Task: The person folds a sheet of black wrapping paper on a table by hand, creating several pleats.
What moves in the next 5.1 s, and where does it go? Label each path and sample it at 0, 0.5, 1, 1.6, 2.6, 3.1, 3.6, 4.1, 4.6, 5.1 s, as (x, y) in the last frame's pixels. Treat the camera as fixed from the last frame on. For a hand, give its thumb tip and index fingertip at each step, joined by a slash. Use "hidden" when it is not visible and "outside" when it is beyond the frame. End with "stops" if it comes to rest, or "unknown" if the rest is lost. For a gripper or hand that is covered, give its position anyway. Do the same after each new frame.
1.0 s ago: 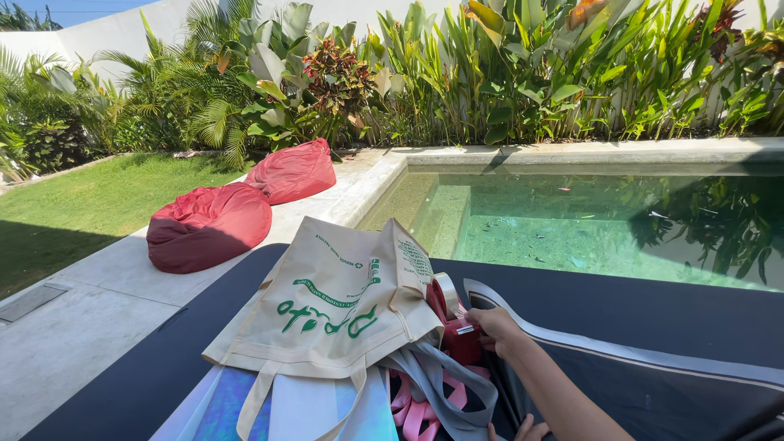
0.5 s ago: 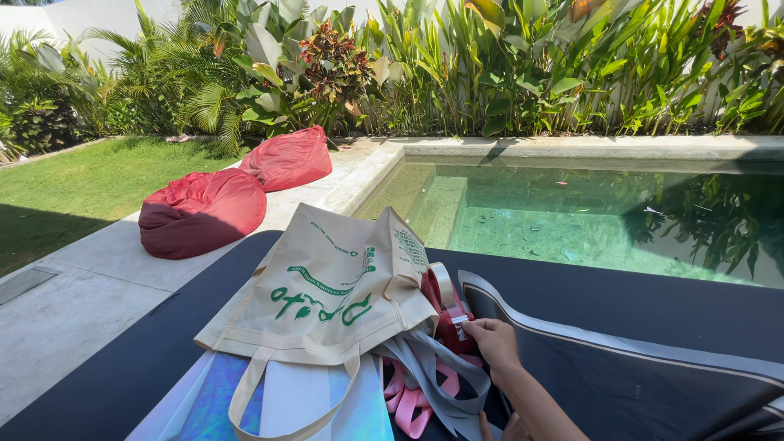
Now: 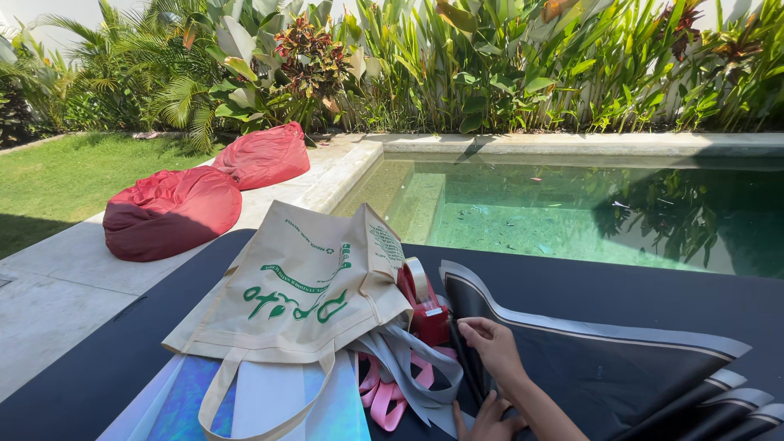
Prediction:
folded black wrapping paper with silver border: (576, 374) (567, 379) (567, 375) (554, 371) (574, 369) (573, 367) (581, 371) (602, 360) (611, 370) (599, 361)
left hand: (538, 437)/(538, 435) outside/(550, 429) (544, 434)/(493, 401) (541, 438)/(523, 423) outside/(543, 424) outside/(547, 422) outside/(549, 419) outside/(562, 433) outside/(576, 433) outside/(591, 439)
right hand: (465, 327)/(460, 327) outside/(588, 394) outside/(599, 400) outside/(592, 439) outside outside outside outside outside outside

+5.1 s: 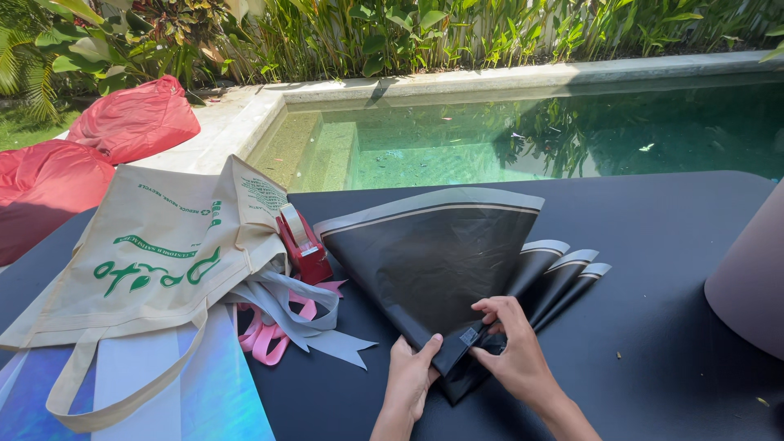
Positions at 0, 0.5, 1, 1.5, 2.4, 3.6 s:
folded black wrapping paper with silver border: (439, 263) (449, 268) (499, 272) (558, 279) (495, 273) (513, 289)
second folded black wrapping paper with silver border: (545, 288) (545, 288) (545, 288) (457, 283) (404, 282) (413, 296)
small piece of clear tape: (469, 336) (485, 345) (524, 338) (580, 335) (506, 331) (542, 354)
left hand: (439, 331)/(437, 326) (455, 341)/(451, 330) (435, 338)/(431, 318) (448, 350)/(448, 333) (467, 355)/(448, 314) (511, 371)/(481, 337)
right hand: (473, 344)/(472, 319) (489, 310)/(488, 309) (546, 297)/(546, 289) (595, 303)/(605, 304) (513, 306)/(538, 306) (542, 330)/(595, 302)

